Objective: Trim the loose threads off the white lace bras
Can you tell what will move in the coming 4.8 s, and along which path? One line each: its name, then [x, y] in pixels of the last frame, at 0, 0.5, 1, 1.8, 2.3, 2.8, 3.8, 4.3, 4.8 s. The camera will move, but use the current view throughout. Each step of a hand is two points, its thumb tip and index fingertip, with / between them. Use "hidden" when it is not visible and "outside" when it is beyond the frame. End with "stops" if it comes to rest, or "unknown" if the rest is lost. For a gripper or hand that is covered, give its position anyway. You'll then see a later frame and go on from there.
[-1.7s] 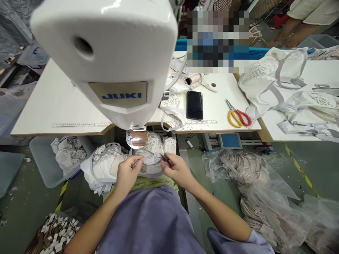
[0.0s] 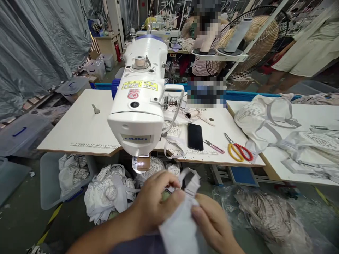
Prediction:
white lace bra: [179, 222] [158, 202] [151, 181] [150, 177] [150, 178] [150, 178] [154, 176] [148, 180] [148, 191]
left hand: [185, 192]/[185, 193] [151, 178]/[146, 193] [141, 173]/[145, 166] [139, 166]/[142, 164] [138, 165]/[142, 162] [135, 167]/[138, 163] [142, 169]/[146, 165] [133, 168]/[137, 165] [144, 192]/[146, 183]
right hand: [194, 209]/[194, 224] [161, 174]/[158, 180] [152, 152]/[153, 154] [150, 147]/[151, 152] [151, 148]/[151, 154] [148, 147]/[145, 147] [151, 145]/[150, 147] [156, 151]/[153, 158] [151, 192]/[149, 192]

